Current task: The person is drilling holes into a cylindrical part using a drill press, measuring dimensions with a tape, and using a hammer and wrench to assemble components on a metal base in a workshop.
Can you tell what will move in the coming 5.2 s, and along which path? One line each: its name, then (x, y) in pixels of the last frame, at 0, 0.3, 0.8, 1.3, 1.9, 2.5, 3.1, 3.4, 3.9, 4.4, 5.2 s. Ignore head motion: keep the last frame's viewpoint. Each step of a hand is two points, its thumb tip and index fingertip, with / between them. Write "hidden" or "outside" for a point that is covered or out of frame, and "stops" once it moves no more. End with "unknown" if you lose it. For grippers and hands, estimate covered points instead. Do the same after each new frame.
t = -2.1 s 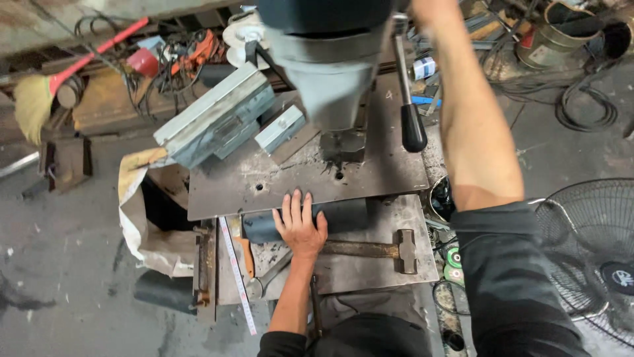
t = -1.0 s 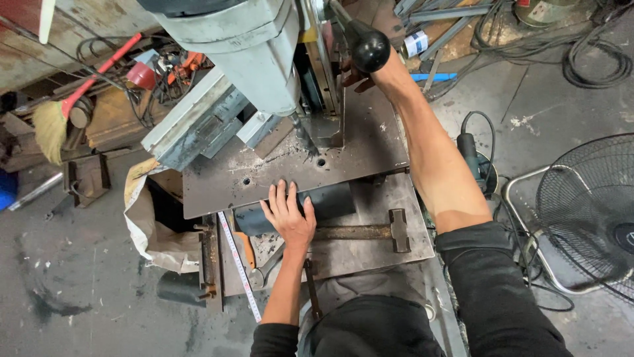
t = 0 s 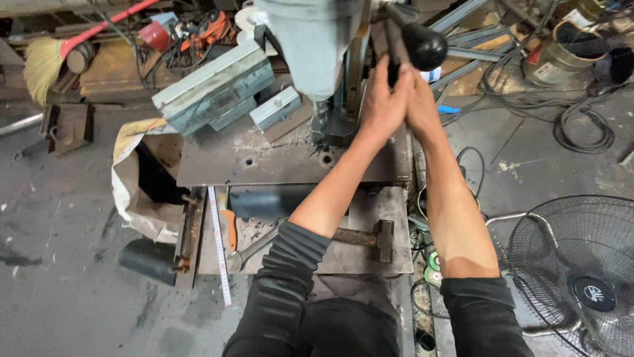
wooden-handled sledge hammer: (359, 238) (359, 238) (360, 239) (380, 274) (584, 166) outside hidden hidden hidden hidden hidden
black rounded part with drilled holes: (277, 201) (277, 201) (277, 201) (277, 201) (277, 201) (277, 201) (277, 201) (289, 186) (355, 226) (387, 241) (383, 245)
left hand: (408, 73)/(385, 46) (408, 62)/(399, 48) (401, 61)/(391, 49) (402, 60)/(389, 50) (398, 63)/(385, 48) (395, 50)/(389, 34) (298, 230)/(297, 225) (294, 233)/(291, 225) (338, 238)/(334, 224) (337, 215)/(335, 193) (329, 200)/(322, 189)
right hand: (407, 67)/(405, 62) (381, 218)/(411, 205) (372, 234)/(393, 238) (405, 287)/(414, 281) (631, 214)/outside outside (346, 204)/(355, 186) (332, 192)/(345, 182) (389, 272)/(402, 252) (434, 271)/(468, 253) (436, 253)/(440, 246)

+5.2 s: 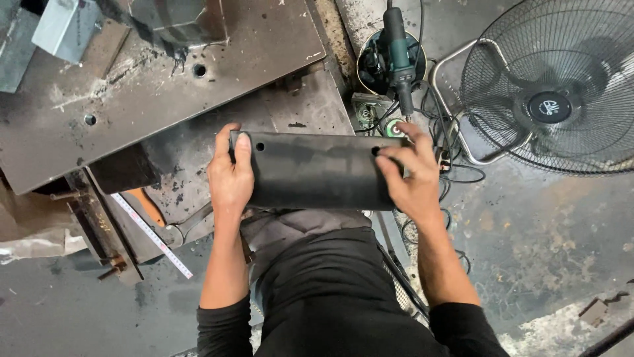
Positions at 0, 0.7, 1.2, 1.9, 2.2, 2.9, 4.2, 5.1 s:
black rounded part with drilled holes: (317, 172) (314, 172) (319, 170) (264, 127) (241, 168) (245, 165) (219, 146) (207, 149)
left hand: (245, 137)/(236, 126) (242, 162)/(229, 149) (224, 156)/(229, 143) (225, 238)/(220, 167) (153, 222)/(151, 199) (146, 208)/(170, 219) (218, 138)/(192, 119) (230, 121)/(202, 104)
right hand: (383, 155)/(386, 145) (379, 166)/(372, 159) (393, 160)/(381, 154) (285, 203)/(286, 171) (294, 196)/(313, 163) (308, 169)/(328, 127) (304, 101)/(289, 90) (302, 42)/(306, 25)

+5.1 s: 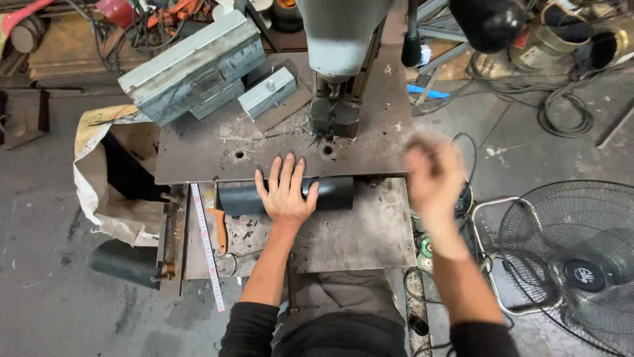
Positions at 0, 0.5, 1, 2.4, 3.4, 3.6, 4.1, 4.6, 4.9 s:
wooden-handled sledge hammer: hidden hidden (553, 242) (360, 228) stops
drill feed handle with black grips: (446, 25) (446, 25) (446, 25) (446, 25) (407, 40) (430, 60) (409, 64) (397, 40) (419, 62)
grey and teal magnetic drill press: (342, 45) (342, 45) (342, 45) (329, 41) (345, 73) stops

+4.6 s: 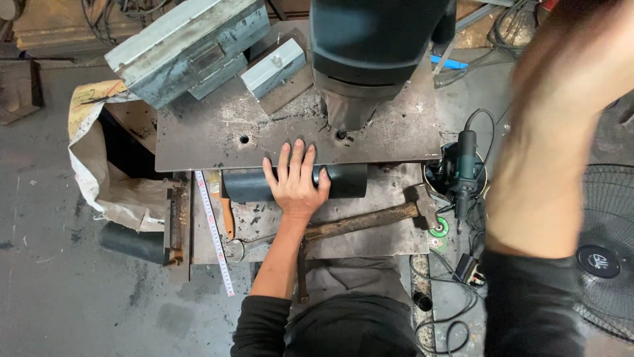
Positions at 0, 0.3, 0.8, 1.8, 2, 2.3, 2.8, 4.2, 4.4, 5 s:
drill feed handle with black grips: (446, 25) (461, 48) (451, 23) (485, 13) (485, 13) hidden hidden hidden hidden hidden
left hand: (322, 166)/(310, 147) (322, 164)/(311, 146) (321, 165)/(310, 145) (318, 128)/(312, 125) (302, 148)/(299, 145) (295, 216)/(298, 211) (297, 231)/(313, 242) (152, 215)/(95, 204) (275, 195)/(258, 179) (325, 166)/(313, 144)
right hand: (593, 2)/(549, 12) (464, 78)/(483, 32) (449, 9)/(449, 0) (364, 138)/(367, 133) (368, 140)/(368, 133) (345, 192)/(345, 184) (306, 245)/(304, 240) (355, 245)/(351, 235) (357, 242)/(353, 231) unknown

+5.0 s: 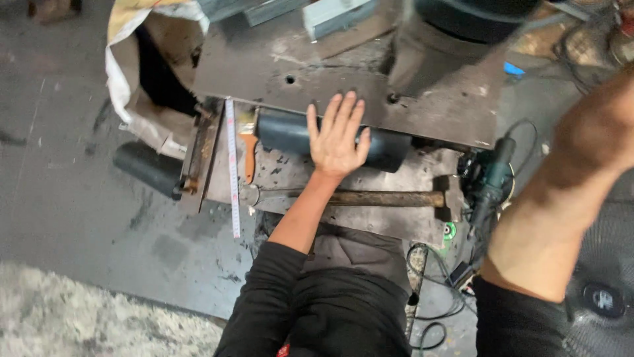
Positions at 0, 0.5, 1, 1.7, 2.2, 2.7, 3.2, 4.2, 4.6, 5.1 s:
wooden-handled sledge hammer: (401, 198) (401, 198) (401, 198) (401, 198) (401, 198) (401, 198) (401, 198) (397, 202) (408, 204) (424, 193)
open-ended steel wrench: (282, 193) (282, 193) (282, 193) (282, 193) (282, 193) (282, 193) (282, 193) (288, 197) (262, 200) (319, 192)
drill feed handle with black grips: hidden (596, 19) (552, 9) outside (594, 19) (574, 14) (559, 28) hidden hidden hidden
left hand: (365, 128)/(359, 102) (366, 127)/(360, 102) (366, 126)/(361, 101) (363, 127)/(357, 103) (362, 129)/(355, 104) (360, 126)/(353, 103) (366, 125)/(358, 97) (275, 207)/(277, 193) (267, 209)/(263, 206) (325, 205)/(331, 209)

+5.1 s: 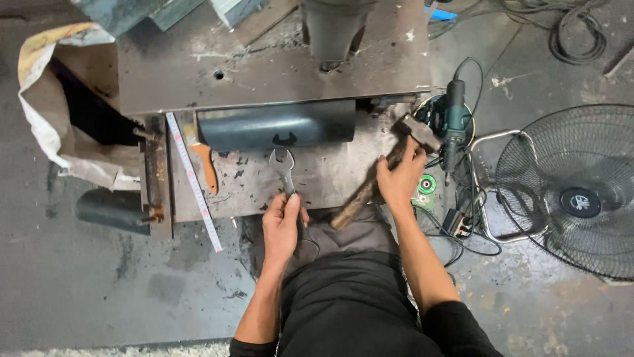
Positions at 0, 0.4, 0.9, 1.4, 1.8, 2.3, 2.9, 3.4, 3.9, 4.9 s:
wooden-handled sledge hammer: (388, 164) (394, 150) (402, 141) (411, 130) (420, 135) stops
open-ended steel wrench: (289, 188) (291, 192) (292, 193) (294, 192) (338, 190) (369, 193) (373, 175) (372, 178) stops
left hand: (295, 198)/(302, 200) (297, 201)/(301, 201) (300, 204)/(301, 204) (303, 201)/(303, 201) (332, 202)/(336, 190) (356, 206)/(356, 178) (347, 186)/(340, 166) (352, 193)/(340, 168) (341, 188)/(337, 180) (346, 193)/(341, 182)
right hand: (381, 158)/(412, 136) (393, 126)/(421, 100) (391, 140)/(415, 117) (398, 115)/(411, 103) (355, 206)/(353, 189) (383, 190)/(376, 198) (390, 169)/(377, 163) (383, 170)/(378, 167) (389, 169)/(379, 169) (388, 174)/(379, 177)

